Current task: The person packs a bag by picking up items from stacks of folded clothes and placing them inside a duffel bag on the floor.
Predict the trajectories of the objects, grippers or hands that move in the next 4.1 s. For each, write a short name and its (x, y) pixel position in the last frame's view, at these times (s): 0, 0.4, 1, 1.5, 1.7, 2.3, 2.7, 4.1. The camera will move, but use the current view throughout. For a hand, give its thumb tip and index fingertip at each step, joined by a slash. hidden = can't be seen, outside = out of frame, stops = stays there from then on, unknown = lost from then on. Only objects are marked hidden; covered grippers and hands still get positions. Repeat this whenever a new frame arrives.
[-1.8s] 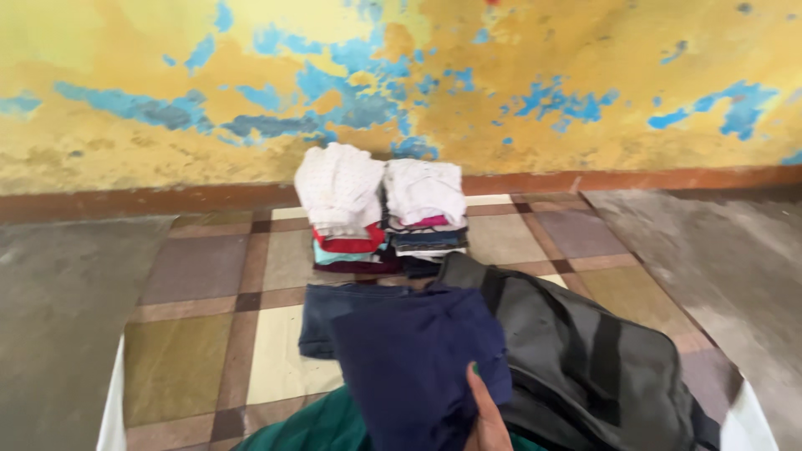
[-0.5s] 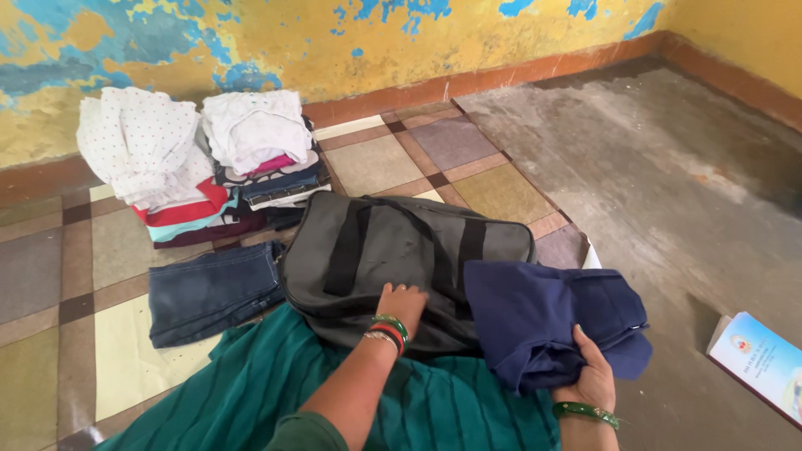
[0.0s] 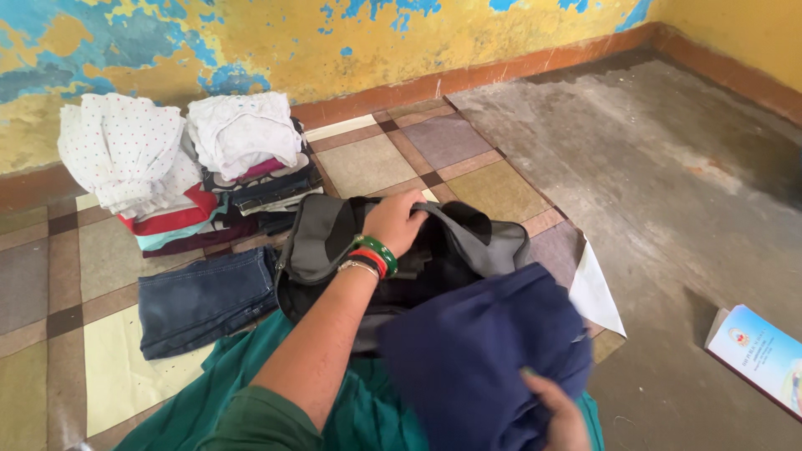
folded navy blue garment: (486, 360) (402, 337) (450, 275) (441, 278) (441, 277) (437, 280) (431, 283) (431, 283)
folded blue jeans: (207, 301) (207, 301) (207, 301) (207, 301) (207, 301) (207, 301) (207, 301) (224, 307)
gray duffel bag with black straps: (407, 266) (424, 264) (422, 273) (421, 267) (420, 268) (415, 272) (413, 276) (422, 283)
left hand: (425, 211)/(422, 204) (437, 204)/(432, 196) (447, 230)/(440, 222) (436, 241)/(431, 233) (432, 244)/(427, 236) (426, 254)/(423, 247) (418, 282)/(418, 275) (160, 349)/(154, 362)
right hand: (532, 373)/(514, 373) (423, 340)/(403, 342) (491, 262)/(477, 248) (486, 278)/(476, 277) (489, 287)/(482, 282) (437, 269)/(439, 256) (414, 336)/(413, 314) (236, 339)/(219, 318)

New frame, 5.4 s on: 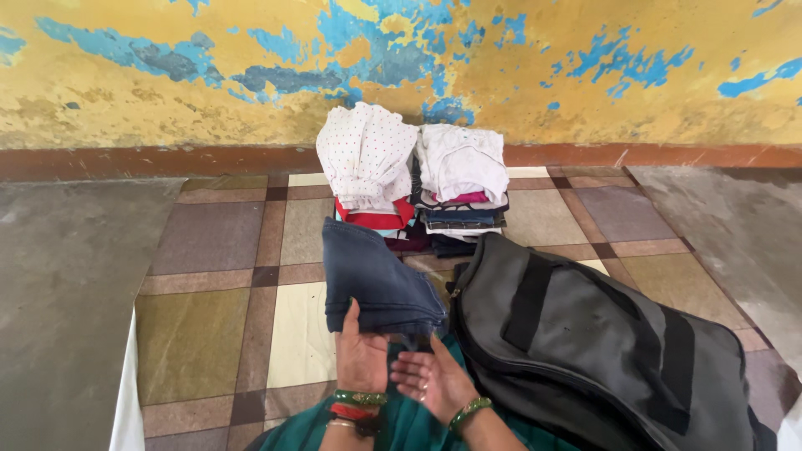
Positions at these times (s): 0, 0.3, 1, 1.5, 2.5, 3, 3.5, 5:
folded blue jeans: (376, 286) (432, 306) (585, 417) outside outside (591, 415) (624, 347) hidden
gray duffel bag with black straps: (599, 351) (599, 351) (599, 351) (599, 351) (736, 363) (783, 367) (779, 352) (641, 350)
left hand: (351, 306)/(363, 293) (387, 339)/(416, 318) (503, 405)/(488, 374) (550, 424)/(534, 399) (613, 298)/(598, 294) (638, 281)/(626, 273) (637, 291)/(633, 279) (575, 357)/(586, 338)
right hand: (437, 335)/(402, 357) (484, 321)/(444, 317) (624, 424)/(586, 393) outside/(658, 447) outside (607, 425)/(583, 411) (634, 347)/(616, 329) (575, 403)/(584, 370)

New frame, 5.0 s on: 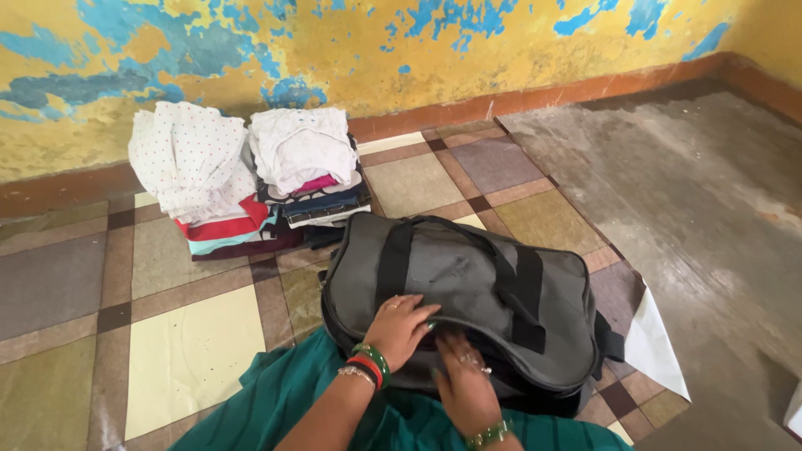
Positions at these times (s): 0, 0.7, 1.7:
gray duffel bag with black straps: (461, 311) (448, 301) (448, 301)
left hand: (427, 327)/(437, 304) (395, 400)/(407, 371) (342, 358)/(334, 340)
right hand: (434, 371)/(440, 336) (439, 383)/(440, 347) (398, 334)/(390, 331)

